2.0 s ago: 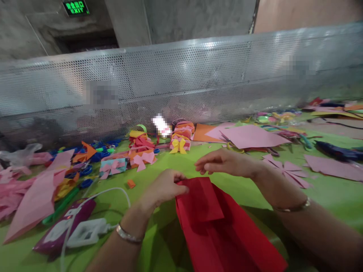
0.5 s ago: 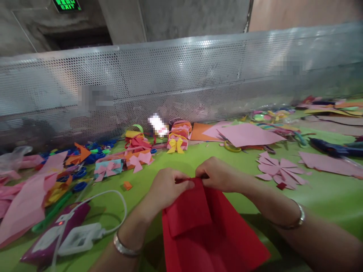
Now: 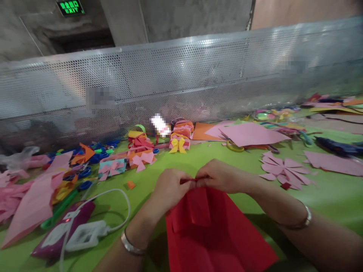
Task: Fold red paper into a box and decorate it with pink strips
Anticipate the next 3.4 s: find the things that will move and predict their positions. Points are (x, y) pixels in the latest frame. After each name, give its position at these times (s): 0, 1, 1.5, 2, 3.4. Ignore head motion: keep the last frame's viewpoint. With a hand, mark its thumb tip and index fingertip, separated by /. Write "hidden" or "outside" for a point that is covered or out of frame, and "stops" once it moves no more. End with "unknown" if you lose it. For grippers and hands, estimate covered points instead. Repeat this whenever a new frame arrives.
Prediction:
red paper sheet: (210, 230) (210, 229) (196, 226) (196, 221) (190, 218)
left hand: (194, 184)/(194, 190) (171, 194)/(178, 195) (169, 184)/(175, 187) (166, 187)/(167, 191) (174, 180)/(176, 181)

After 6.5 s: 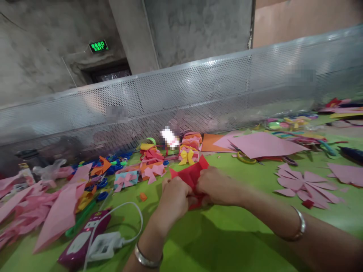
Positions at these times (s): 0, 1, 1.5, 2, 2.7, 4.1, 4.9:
red paper sheet: (192, 180) (193, 191) (199, 186) (198, 196) (195, 192) (194, 173) (191, 162)
left hand: (194, 199)/(192, 205) (187, 208)/(187, 206) (196, 216)/(194, 208) (196, 214)/(188, 199) (192, 216)/(185, 177) unknown
right hand: (204, 198)/(206, 195) (203, 203)/(208, 204) (219, 213)/(214, 209) (216, 205)/(207, 191) (204, 210)/(205, 199) (199, 195)/(199, 195) (197, 186)/(192, 190)

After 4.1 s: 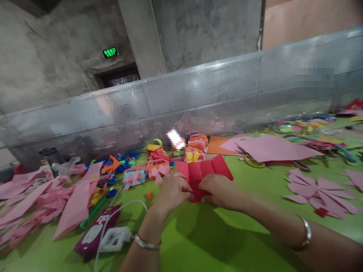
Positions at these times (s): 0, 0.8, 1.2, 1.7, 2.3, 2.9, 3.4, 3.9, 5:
red paper sheet: (200, 174) (197, 163) (196, 163) (195, 158) (189, 156) (197, 160) (202, 159) (199, 161) (205, 164)
right hand: (205, 196)/(204, 196) (202, 187)/(198, 190) (191, 188)/(193, 196) (197, 177)/(199, 182) (194, 177)/(196, 185) (197, 175)/(196, 175) (198, 180)/(195, 176) (198, 182)/(195, 172) (203, 180)/(193, 177)

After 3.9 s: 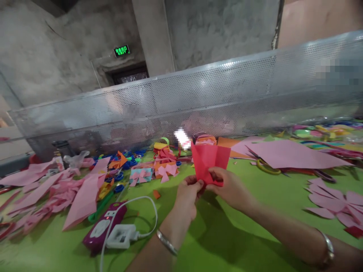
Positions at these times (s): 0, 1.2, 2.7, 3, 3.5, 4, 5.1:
red paper sheet: (209, 161) (217, 165) (227, 160) (221, 160) (222, 166) (212, 160) (216, 162)
left hand: (204, 181)/(199, 177) (206, 177)/(206, 181) (211, 187)/(209, 183) (206, 180)/(203, 182) (209, 179)/(207, 179) unknown
right hand: (208, 184)/(204, 173) (214, 182)/(202, 177) (212, 180)/(211, 183) (211, 179)/(205, 178) (216, 179)/(200, 161) (215, 183)/(199, 164) (213, 187)/(198, 163)

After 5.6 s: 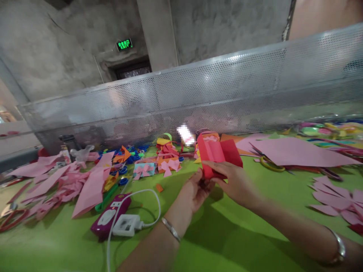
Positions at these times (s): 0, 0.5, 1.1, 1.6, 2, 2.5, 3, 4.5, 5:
red paper sheet: (218, 155) (220, 151) (223, 151) (247, 153) (253, 166) (245, 160) (199, 142) (204, 155) (216, 162)
left hand: (203, 170)/(204, 171) (211, 173)/(205, 174) (212, 181)/(209, 172) (213, 182)/(215, 175) (207, 186)/(215, 192) (211, 183)/(216, 185) (199, 167)/(200, 164) (212, 178)/(211, 173) (218, 191)/(219, 185)
right hand: (215, 177)/(202, 162) (214, 175)/(208, 173) (215, 170)/(216, 172) (219, 169)/(216, 178) (220, 175)/(219, 188) (214, 174)/(213, 180) (220, 156)/(223, 150) (226, 156)/(223, 142) (224, 169)/(217, 159)

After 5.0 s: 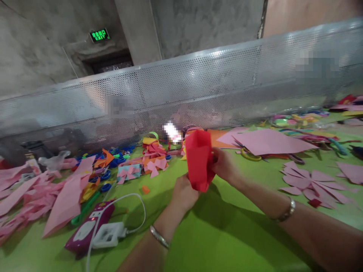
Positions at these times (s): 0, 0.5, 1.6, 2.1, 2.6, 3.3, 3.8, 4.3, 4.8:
red paper sheet: (200, 159) (187, 148) (184, 152) (181, 152) (178, 151) (184, 154) (189, 169) (194, 180) (187, 174)
left hand: (202, 187)/(203, 182) (198, 171)/(195, 167) (192, 167)/(191, 161) (188, 164)/(187, 160) (192, 172)/(189, 165) (185, 164)/(188, 162) (195, 175)/(191, 177) (190, 185)/(180, 167) (195, 186)/(200, 190)
right hand: (208, 165)/(202, 156) (204, 165)/(200, 155) (201, 166)/(203, 162) (199, 163)/(197, 164) (198, 166)/(193, 166) (197, 165)/(203, 170) (198, 167)/(204, 174) (199, 178)/(205, 183) (197, 182)/(196, 183)

